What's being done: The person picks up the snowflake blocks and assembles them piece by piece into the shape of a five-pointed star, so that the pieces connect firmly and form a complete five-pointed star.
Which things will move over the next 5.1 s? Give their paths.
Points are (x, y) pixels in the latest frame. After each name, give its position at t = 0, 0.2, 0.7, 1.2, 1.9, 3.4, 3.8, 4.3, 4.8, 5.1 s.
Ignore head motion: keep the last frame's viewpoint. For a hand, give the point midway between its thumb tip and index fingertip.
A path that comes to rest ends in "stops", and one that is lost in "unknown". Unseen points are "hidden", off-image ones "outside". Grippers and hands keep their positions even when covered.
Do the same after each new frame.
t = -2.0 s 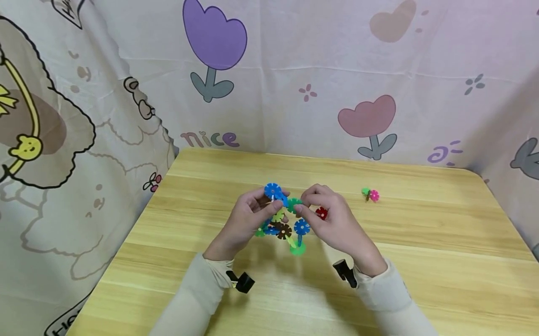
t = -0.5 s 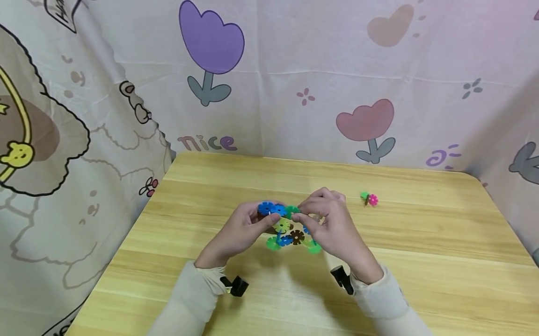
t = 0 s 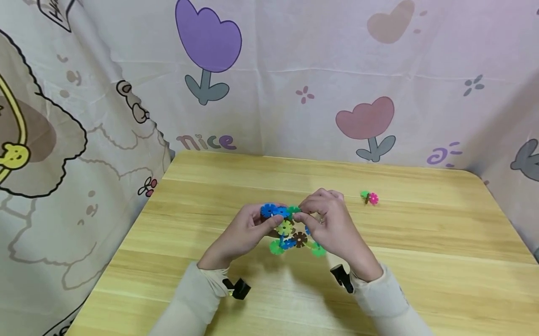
large multicolored snowflake block assembly: (293, 232) (295, 233) (291, 236) (282, 231) (281, 233) (285, 239) stops
small green, brown and pink snowflake block cluster: (369, 197) (369, 197) (369, 197) (369, 197) (369, 197) (361, 192) (311, 199) (298, 207) stops
left hand: (282, 217) (283, 217) (281, 221) (268, 211) (270, 216) (276, 224) (280, 228) (280, 231) stops
right hand: (290, 219) (291, 219) (285, 223) (291, 211) (376, 174) (355, 193) (306, 205) (293, 215) (295, 217) (294, 220)

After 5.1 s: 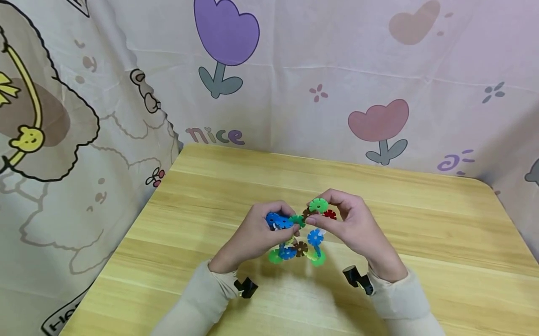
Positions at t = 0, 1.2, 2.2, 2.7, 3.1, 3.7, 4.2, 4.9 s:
large multicolored snowflake block assembly: (298, 239) (303, 239) (300, 223) (273, 215) (274, 218) (282, 217) (289, 217) (291, 218)
small green, brown and pink snowflake block cluster: (315, 208) (314, 202) (278, 193) (252, 184) (255, 186) (259, 188) (265, 197) (268, 195)
orange snowflake block: hidden hidden hidden hidden hidden (322, 183) (291, 201) (288, 205)
left hand: (294, 229) (295, 225) (280, 203) (256, 193) (258, 193) (264, 195) (272, 201) (274, 197)
right hand: (305, 220) (305, 211) (296, 220) (263, 223) unknown

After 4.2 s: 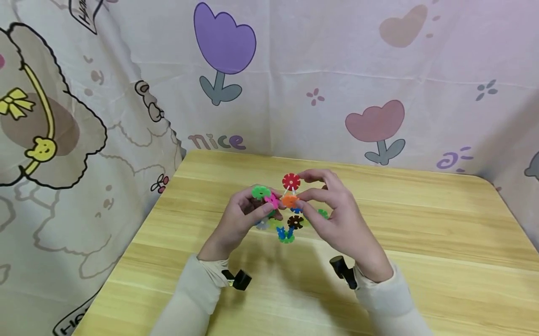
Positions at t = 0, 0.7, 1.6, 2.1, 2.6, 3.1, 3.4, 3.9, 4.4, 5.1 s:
large multicolored snowflake block assembly: (289, 217) (290, 217) (295, 218) (293, 221) (296, 224) (303, 240) (305, 240) (302, 232) stops
small green, brown and pink snowflake block cluster: (264, 197) (267, 195) (272, 195) (272, 195) (273, 198) (286, 211) (287, 211) (276, 203) stops
orange snowflake block: (290, 201) (287, 204) (292, 199) (292, 201) (292, 209) (303, 226) (304, 227) (295, 212) stops
left hand: (272, 202) (274, 197) (278, 198) (279, 196) (283, 206) (294, 223) (294, 223) (285, 212) stops
right hand: (291, 206) (286, 215) (289, 210) (289, 212) (302, 202) (298, 211) (299, 214) (306, 210) stops

